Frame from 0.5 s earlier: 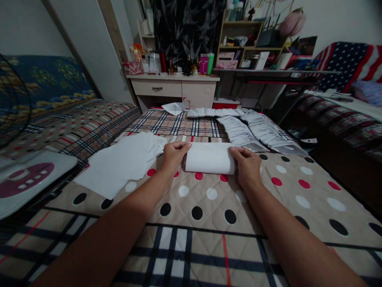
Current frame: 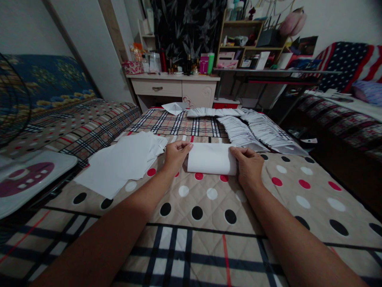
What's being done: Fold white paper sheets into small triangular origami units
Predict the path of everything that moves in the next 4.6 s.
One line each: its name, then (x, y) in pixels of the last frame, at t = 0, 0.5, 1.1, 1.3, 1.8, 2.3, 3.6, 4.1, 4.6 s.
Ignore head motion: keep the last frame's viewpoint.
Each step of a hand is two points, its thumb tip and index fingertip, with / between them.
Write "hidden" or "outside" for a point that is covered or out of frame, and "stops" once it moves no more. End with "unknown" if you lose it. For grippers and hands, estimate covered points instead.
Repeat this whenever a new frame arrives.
white paper sheet: (212, 159) (212, 159) (212, 159) (212, 159) (208, 163) (205, 168) (207, 169) (202, 169) (197, 156)
left hand: (194, 144)/(192, 145) (192, 145)/(191, 145) (192, 145)/(191, 146) (192, 145)/(189, 146) (189, 150)/(190, 146) (188, 155)/(193, 157) unknown
right hand: (232, 148)/(234, 152) (231, 147)/(235, 151) (232, 148)/(235, 152) (231, 148)/(235, 152) (223, 153)/(232, 152) (224, 159)/(226, 158) (175, 170)/(191, 147) (210, 154)/(217, 143) (210, 161)/(208, 147)

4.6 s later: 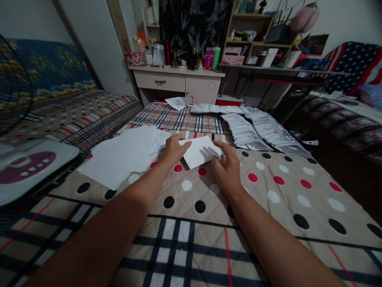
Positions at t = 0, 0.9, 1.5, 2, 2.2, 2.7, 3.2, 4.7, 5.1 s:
white paper sheet: (201, 151) (204, 144) (203, 148) (210, 144) (209, 144) (212, 146) (212, 147) (211, 152) (208, 158)
left hand: (191, 143)/(188, 141) (203, 149)/(203, 142) (201, 151)/(199, 150) (205, 146)/(201, 148) (204, 143)/(202, 145) (208, 146)/(203, 149) (209, 147)/(203, 150) (205, 149)/(198, 138) (200, 154)/(204, 152)
right hand: (214, 157)/(213, 143) (217, 150)/(214, 145) (215, 154)/(216, 160) (217, 150)/(221, 158) (216, 149)/(219, 157) (224, 147)/(221, 149) (227, 145)/(227, 150) (225, 149)/(231, 152) (222, 157)/(222, 156)

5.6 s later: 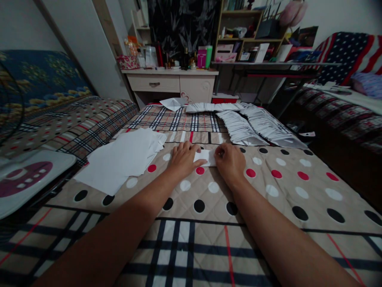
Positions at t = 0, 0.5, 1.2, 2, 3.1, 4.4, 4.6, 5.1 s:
white paper sheet: (205, 157) (213, 158) (206, 157) (208, 140) (197, 151) (199, 139) (205, 141) (210, 145)
left hand: (205, 161)/(199, 152) (198, 155)/(197, 148) (198, 155)/(201, 148) (210, 150)/(205, 156) (189, 135)/(186, 146) (201, 142)/(196, 150) (205, 147)/(200, 145) (200, 154)/(208, 151)
right hand: (219, 153)/(217, 151) (182, 158)/(195, 135) (213, 151)/(216, 141) (208, 149)/(210, 151) (201, 156)/(208, 167) (207, 151)/(208, 152) (213, 150)/(213, 149) (219, 145)/(222, 151)

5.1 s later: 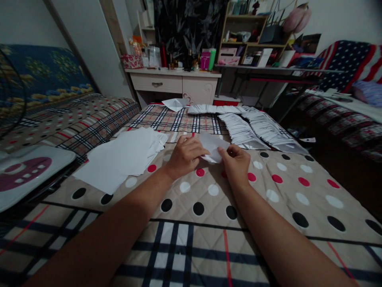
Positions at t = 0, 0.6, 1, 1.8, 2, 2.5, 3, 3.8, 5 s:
white paper sheet: (211, 147) (209, 153) (209, 150) (209, 151) (208, 151) (208, 151) (208, 151) (207, 150) (200, 145)
left hand: (200, 156)/(209, 153) (197, 162)/(204, 167) (205, 164)/(207, 166) (204, 160)/(197, 161) (204, 159)/(197, 161) (203, 160)/(196, 161) (204, 160)/(196, 161) (203, 155)/(194, 148) (190, 137)/(183, 133)
right hand: (221, 148)/(223, 153) (219, 157)/(222, 154) (217, 163)/(218, 161) (218, 163)/(217, 161) (218, 163)/(218, 162) (219, 163)/(217, 162) (216, 160)/(217, 162) (214, 162)/(220, 156) (214, 153)/(217, 149)

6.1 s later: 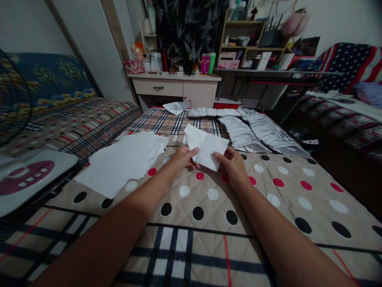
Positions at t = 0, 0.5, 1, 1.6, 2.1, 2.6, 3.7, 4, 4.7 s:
white paper sheet: (206, 147) (213, 168) (213, 165) (215, 166) (212, 182) (217, 167) (216, 160) stops
left hand: (203, 148)/(200, 156) (208, 168)/(200, 173) (207, 154)/(201, 165) (206, 161)/(201, 164) (203, 153)/(197, 164) (207, 162)/(207, 160) (207, 170)/(206, 173) (208, 168)/(207, 169) (209, 167)/(206, 167)
right hand: (215, 152)/(219, 150) (215, 165)/(216, 162) (213, 159)/(214, 159) (212, 159)/(214, 160) (206, 175)/(208, 174) (214, 160)/(219, 162) (222, 175)/(222, 176) (219, 174)/(229, 178) (219, 171)/(226, 177)

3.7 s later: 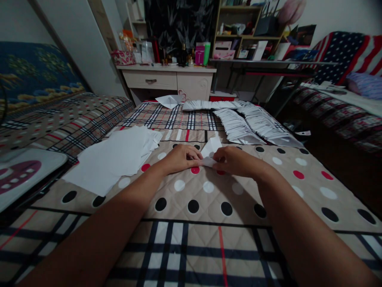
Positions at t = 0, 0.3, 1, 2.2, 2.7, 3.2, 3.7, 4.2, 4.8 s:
white paper sheet: (211, 153) (211, 153) (212, 155) (212, 156) (210, 155) (211, 150) (208, 146) (207, 143) (206, 133)
left hand: (202, 164)/(201, 166) (203, 162)/(203, 162) (204, 160)/(202, 161) (201, 159)/(205, 157) (202, 160)/(204, 156) (202, 164)/(206, 158) (204, 163)/(208, 158) (205, 159)/(208, 153) (206, 150)/(205, 142)
right hand: (217, 167)/(217, 168) (214, 167)/(224, 170) (214, 164)/(221, 170) (216, 163)/(221, 170) (217, 161)/(217, 161) (215, 158)/(217, 159) (217, 153)/(217, 155) (216, 150)/(218, 151) (214, 141)/(217, 148)

